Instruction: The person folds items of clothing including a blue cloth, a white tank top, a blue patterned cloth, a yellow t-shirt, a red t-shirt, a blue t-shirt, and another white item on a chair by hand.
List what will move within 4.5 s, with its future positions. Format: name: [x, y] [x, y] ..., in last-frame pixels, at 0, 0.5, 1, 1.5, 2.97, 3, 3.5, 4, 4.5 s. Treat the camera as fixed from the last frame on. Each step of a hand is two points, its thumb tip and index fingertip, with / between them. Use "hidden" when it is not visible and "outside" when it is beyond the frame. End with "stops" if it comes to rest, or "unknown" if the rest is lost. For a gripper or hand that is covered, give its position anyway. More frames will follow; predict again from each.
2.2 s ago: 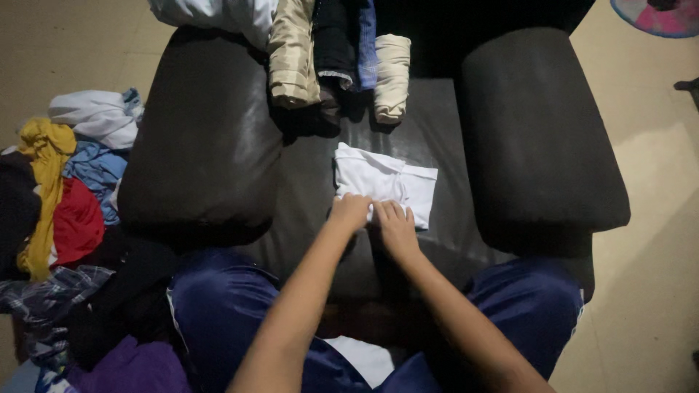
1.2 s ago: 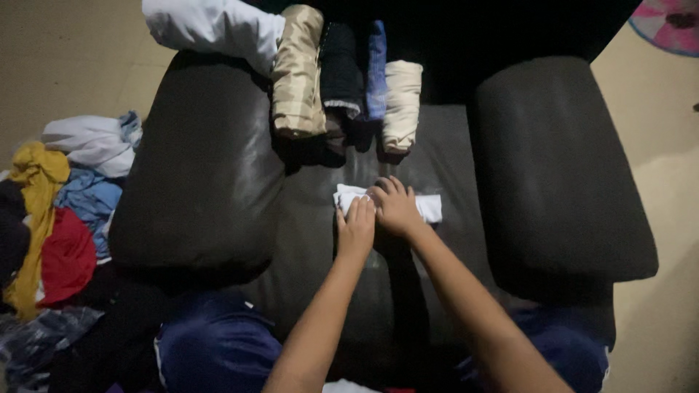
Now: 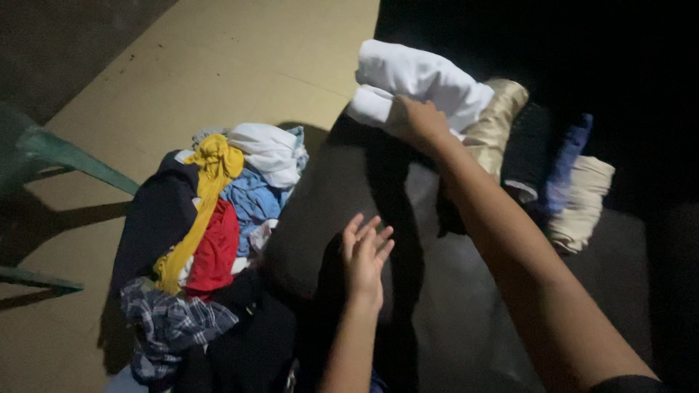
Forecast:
white tank top: [391, 114] [394, 136] [394, 136] [389, 149] [410, 128] stops
blue plaid cloth: [173, 325] [173, 325] [172, 324] [143, 354] [512, 350] [528, 353] [449, 340] [447, 367] outside
left hand: [371, 228]/[365, 214] [351, 220]/[347, 205] [209, 317]/[196, 309] [200, 245]/[210, 240] [414, 350]/[415, 316] [408, 340]/[412, 314] outside/[436, 377] outside outside
right hand: [400, 124]/[397, 102] [358, 202]/[356, 193] [298, 296]/[286, 282] [380, 208]/[374, 186] [583, 302]/[575, 292] [604, 309]/[596, 299] [482, 392]/[491, 372] [461, 383]/[459, 373] [480, 369]/[472, 358]

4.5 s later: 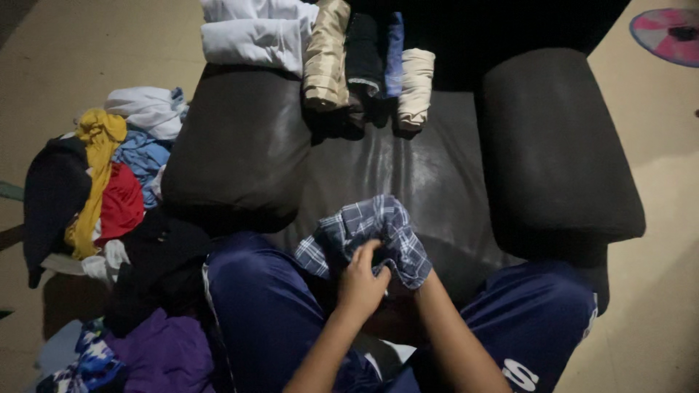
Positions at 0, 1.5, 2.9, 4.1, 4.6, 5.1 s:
blue plaid cloth: [366, 238] [429, 243] [368, 254] [404, 206] [419, 188] [417, 192]
left hand: [391, 273]/[388, 249] [385, 278]/[405, 286] [278, 214]/[304, 210] [372, 283]/[376, 268] [331, 195]/[333, 172] [352, 163]/[355, 169]
right hand: [384, 233]/[379, 230] [427, 257]/[417, 236] [395, 299]/[389, 273] [427, 248]/[428, 226] [511, 180]/[504, 177] [507, 154]/[510, 158]

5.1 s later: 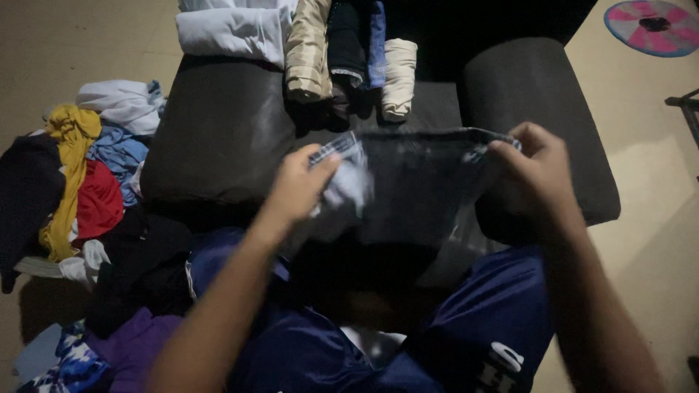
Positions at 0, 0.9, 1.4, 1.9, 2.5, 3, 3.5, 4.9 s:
blue plaid cloth: [404, 186] [376, 172] [379, 183] [375, 184] [379, 171] [381, 161] [377, 147] [297, 129]
left hand: [339, 159]/[343, 165] [348, 123]/[348, 108] [351, 242]/[352, 226] [354, 235]/[339, 215] [362, 200]/[358, 194] [365, 193]/[363, 192] [365, 181]/[366, 176] [310, 151]/[302, 153]
right hand: [493, 145]/[497, 149] [419, 132]/[415, 107] [396, 239]/[390, 228] [382, 250]/[374, 234] [386, 224]/[377, 206] [375, 200]/[373, 185] [367, 176]/[369, 175] [324, 168]/[323, 150]

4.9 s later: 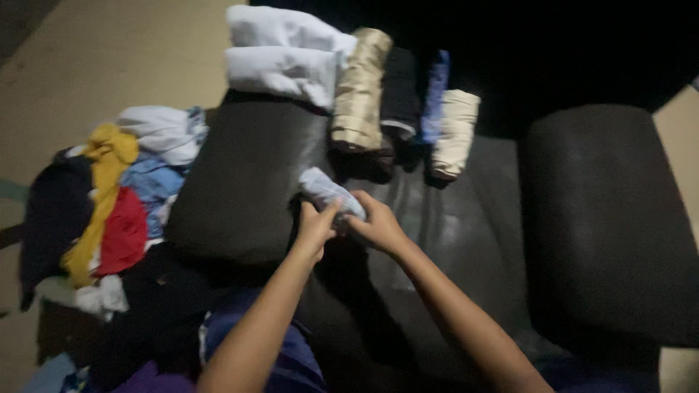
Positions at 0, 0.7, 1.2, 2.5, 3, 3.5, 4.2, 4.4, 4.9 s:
blue plaid cloth: [331, 196] [280, 30] [284, 53] stops
yellow t-shirt: [103, 183] [103, 183] [103, 183] [103, 277] [196, 285] [439, 284] [413, 285] [417, 300] [421, 276]
left hand: [337, 200]/[328, 196] [276, 160]/[276, 155] [181, 201]/[175, 195] [174, 298]/[179, 287] [194, 313]/[151, 309] [324, 260]/[327, 242] [404, 327]/[415, 328] [399, 361]/[397, 310] [383, 299]/[388, 300]
right hand: [351, 219]/[351, 197] [319, 57]/[307, 30] [211, 218]/[193, 200] [188, 265]/[179, 263] [273, 277]/[252, 263] [583, 254]/[580, 231] [428, 333]/[406, 324] [440, 333]/[413, 316] [418, 331]/[416, 318]

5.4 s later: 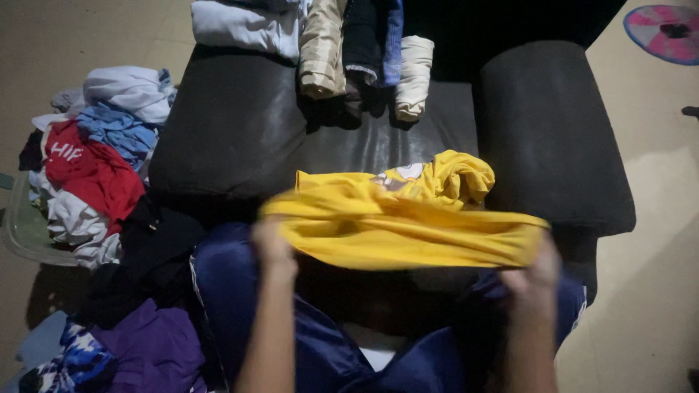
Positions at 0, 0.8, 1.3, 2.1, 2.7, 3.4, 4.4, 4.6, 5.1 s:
yellow t-shirt: [399, 221] [420, 226] [395, 217] [393, 243] [404, 221] [373, 238] [368, 227] [394, 232] [365, 244]
left hand: [297, 218]/[300, 212] [339, 220]/[348, 219] [361, 227]/[369, 217] [312, 202]/[320, 195] [356, 251]/[361, 224] [312, 214]/[313, 210] [403, 255]/[403, 245] [381, 240]/[381, 234] [354, 223]/[360, 223]
right hand: [535, 220]/[509, 213] [594, 228]/[557, 226] [402, 268]/[395, 257] [393, 203]/[384, 182] [502, 209]/[465, 202] [453, 224]/[432, 212] [456, 242]/[426, 224] [510, 261]/[461, 224] [475, 274]/[419, 244]

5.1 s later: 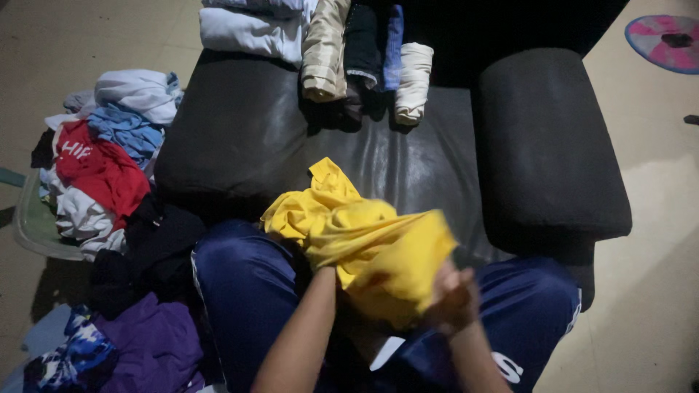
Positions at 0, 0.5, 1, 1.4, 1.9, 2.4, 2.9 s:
yellow t-shirt: [366, 242] [402, 223] [355, 220] [373, 201] [390, 216] [424, 221] [382, 242]
left hand: [356, 221]/[361, 222] [241, 184]/[235, 168] [94, 156]/[137, 140] [309, 160]/[331, 128] [385, 259]/[365, 213] [387, 227]/[391, 223] [358, 235]/[384, 234]
right hand: [473, 272]/[418, 242] [530, 236]/[503, 200] [445, 235]/[464, 195] [413, 237]/[416, 202] [474, 225]/[451, 220] [470, 249]/[452, 233] [457, 250]/[426, 236]

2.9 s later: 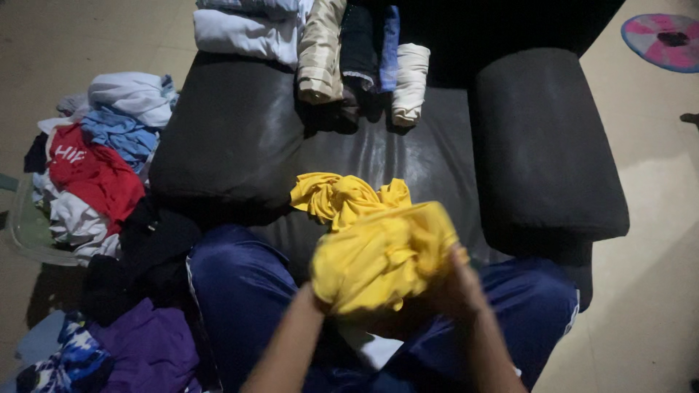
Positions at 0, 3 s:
yellow t-shirt: [377, 242] [414, 27]
left hand: [352, 236]/[379, 234] [229, 29]/outside
right hand: [452, 248]/[421, 235] outside

